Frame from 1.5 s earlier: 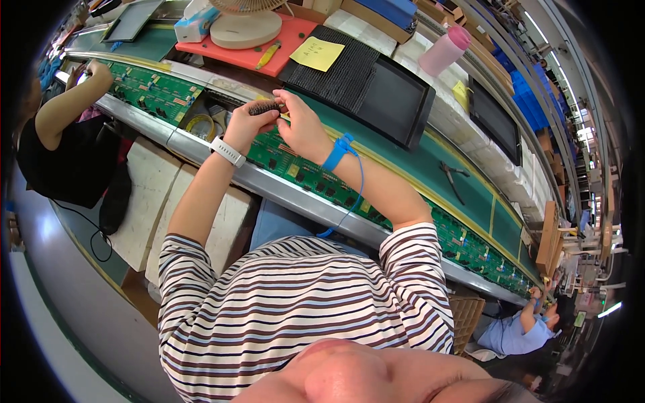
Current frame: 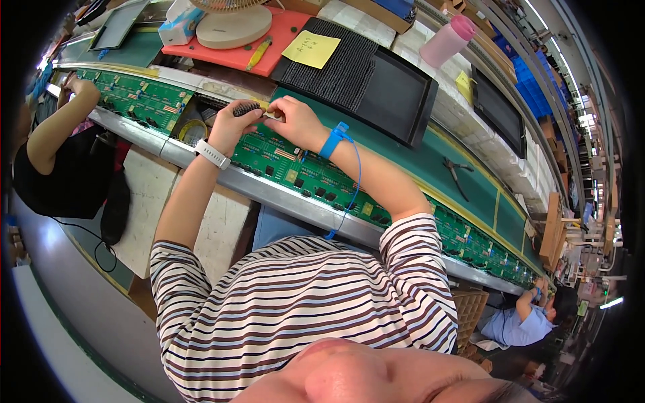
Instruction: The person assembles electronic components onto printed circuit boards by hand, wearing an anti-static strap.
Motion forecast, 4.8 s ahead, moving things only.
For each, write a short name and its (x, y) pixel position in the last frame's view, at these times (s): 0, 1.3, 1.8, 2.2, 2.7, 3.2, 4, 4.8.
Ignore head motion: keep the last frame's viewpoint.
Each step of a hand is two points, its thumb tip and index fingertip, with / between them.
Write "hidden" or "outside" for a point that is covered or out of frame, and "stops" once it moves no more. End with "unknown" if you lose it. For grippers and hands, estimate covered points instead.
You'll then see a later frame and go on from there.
stack of small black components: (246, 108) (239, 106) (243, 105) (176, 95) (168, 102) (192, 112) (215, 106) (204, 116)
green printed circuit board: (163, 106) (163, 106) (163, 106) (163, 106) (162, 104) (191, 116) (196, 119) (200, 122)
left hand: (259, 110)/(258, 105) (252, 107)/(251, 103) (252, 106)/(255, 102) (188, 90)/(188, 87) (176, 102)/(170, 99) (200, 112)/(196, 109) (227, 104)/(229, 101) (212, 114)/(207, 111)
right hand: (272, 121)/(271, 114) (273, 113)/(269, 114) (259, 108)/(260, 104) (269, 105)/(266, 105) (266, 109)/(262, 110) (263, 113)/(262, 114) (249, 101)/(247, 99) (257, 108)/(254, 108)

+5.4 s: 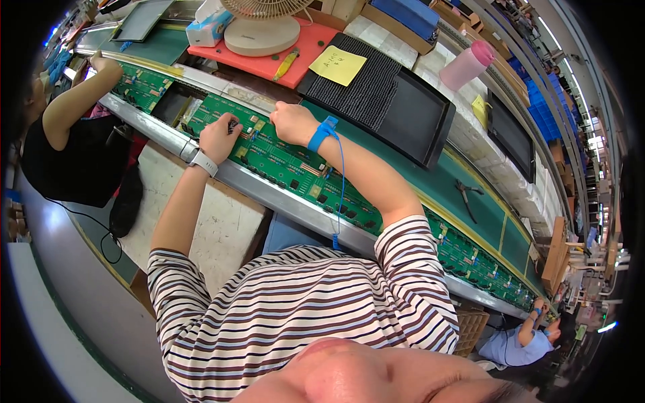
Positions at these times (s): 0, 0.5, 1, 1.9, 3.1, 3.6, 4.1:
stack of small black components: (232, 125) (238, 116) (227, 111) (230, 108) (225, 122) stops
left hand: (239, 125)/(234, 121) (249, 111)/(253, 113) (240, 109)/(243, 108) (239, 108)/(241, 103) (233, 120)/(230, 114) (226, 124)/(224, 122) (231, 122)/(229, 120)
right hand: (277, 126)/(278, 124) (252, 122)/(252, 114) (276, 108)/(271, 109) (272, 118)/(271, 118) (249, 106)/(245, 106) (226, 121)/(231, 116) (223, 111)/(226, 109)

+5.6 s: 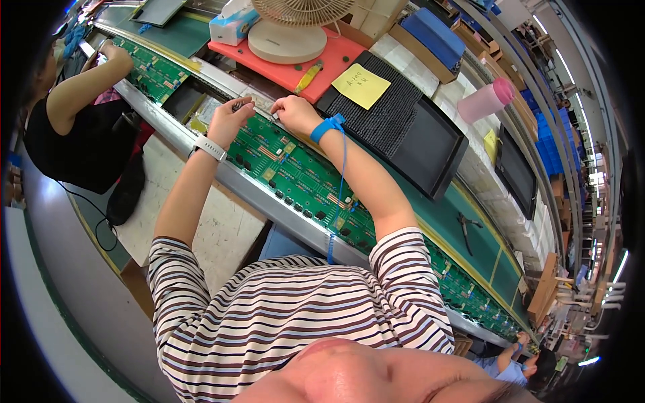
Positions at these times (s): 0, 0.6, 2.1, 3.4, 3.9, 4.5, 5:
stack of small black components: (239, 105) (240, 107) (224, 102) (223, 100) (227, 95) (208, 96) (210, 95)
left hand: (251, 103)/(252, 99) (253, 106)/(253, 100) (235, 98)/(240, 94) (233, 97)/(236, 91) (236, 89)/(244, 84) (216, 89)/(217, 86) (218, 88)/(217, 85)
right hand: (277, 112)/(273, 112) (271, 119)/(271, 118) (256, 112)/(254, 105) (255, 104)/(254, 104) (233, 103)/(233, 100) (254, 96)/(247, 97) (244, 100)/(242, 99)

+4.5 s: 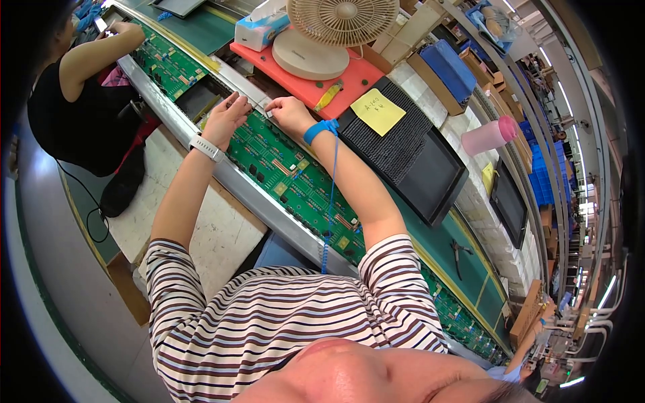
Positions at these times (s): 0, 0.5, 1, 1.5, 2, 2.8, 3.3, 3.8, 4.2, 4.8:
green printed circuit board: (176, 72) (176, 72) (176, 72) (178, 70) (192, 86) (213, 114) (213, 107) (245, 132) stops
left hand: (243, 97)/(240, 94) (244, 97)/(241, 93) (250, 91)/(250, 85) (183, 91)/(182, 71) (198, 102)/(203, 88) (229, 114)/(227, 99) (228, 103)/(215, 102) (229, 92)/(206, 96) (238, 91)/(210, 103) (268, 129)/(243, 133)
right hand: (275, 111)/(267, 110) (265, 112)/(262, 111) (248, 104)/(249, 102) (261, 102)/(260, 104) (262, 105)/(259, 105) (272, 127)/(269, 119) (428, 292)/(432, 286) (419, 306)/(427, 305) (417, 305)/(426, 305) (411, 302)/(421, 301)

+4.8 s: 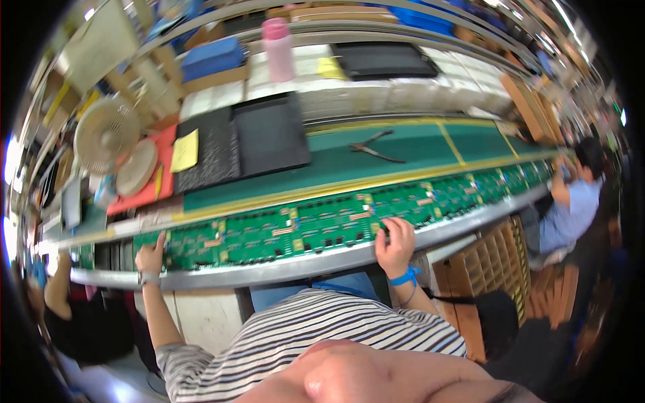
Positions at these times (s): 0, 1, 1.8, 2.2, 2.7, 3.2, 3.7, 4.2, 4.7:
stack of small black components: hidden (232, 124) (236, 132) (237, 122) (167, 208) (152, 233) (141, 236) stops
left hand: (161, 236)/(159, 252) (176, 244)/(169, 254) (176, 245)/(164, 248) (175, 246)/(163, 247) (183, 229)/(155, 207) (157, 236)/(149, 225) (146, 231)/(148, 227) stops
right hand: (382, 231)/(387, 221) (235, 133)/(233, 116) (238, 141)/(229, 125) (236, 134)/(231, 112) (174, 221)/(159, 192) (159, 240)/(150, 217) (151, 232)/(147, 223) (164, 222)/(164, 222) (166, 221)/(166, 223)

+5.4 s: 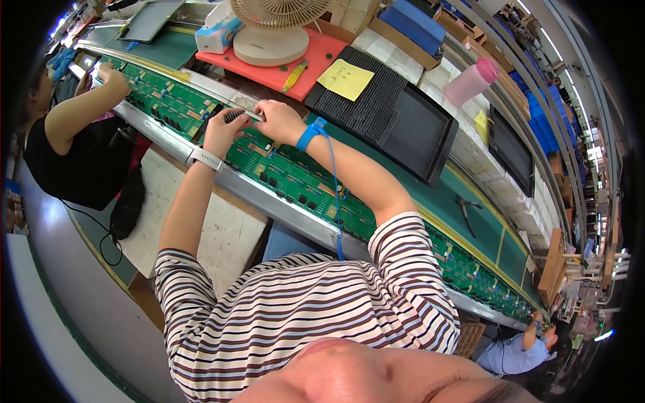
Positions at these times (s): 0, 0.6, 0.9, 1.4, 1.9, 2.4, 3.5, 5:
stack of small black components: (234, 115) (231, 115) (229, 115) (229, 116) (229, 116) (231, 115) (219, 111) (217, 107)
left hand: (245, 115)/(246, 112) (241, 113)/(243, 112) (240, 113)/(240, 112) (240, 115)/(240, 114) (239, 114)/(241, 113) (240, 114)/(242, 113) (229, 111)/(231, 109) (226, 105)/(227, 103)
right hand: (258, 123)/(258, 116) (261, 110)/(257, 109) (262, 115)/(257, 115) (261, 114)/(257, 114) (259, 116)/(256, 116) (259, 116)/(256, 115) (255, 110)/(252, 111) (250, 102)/(245, 103)

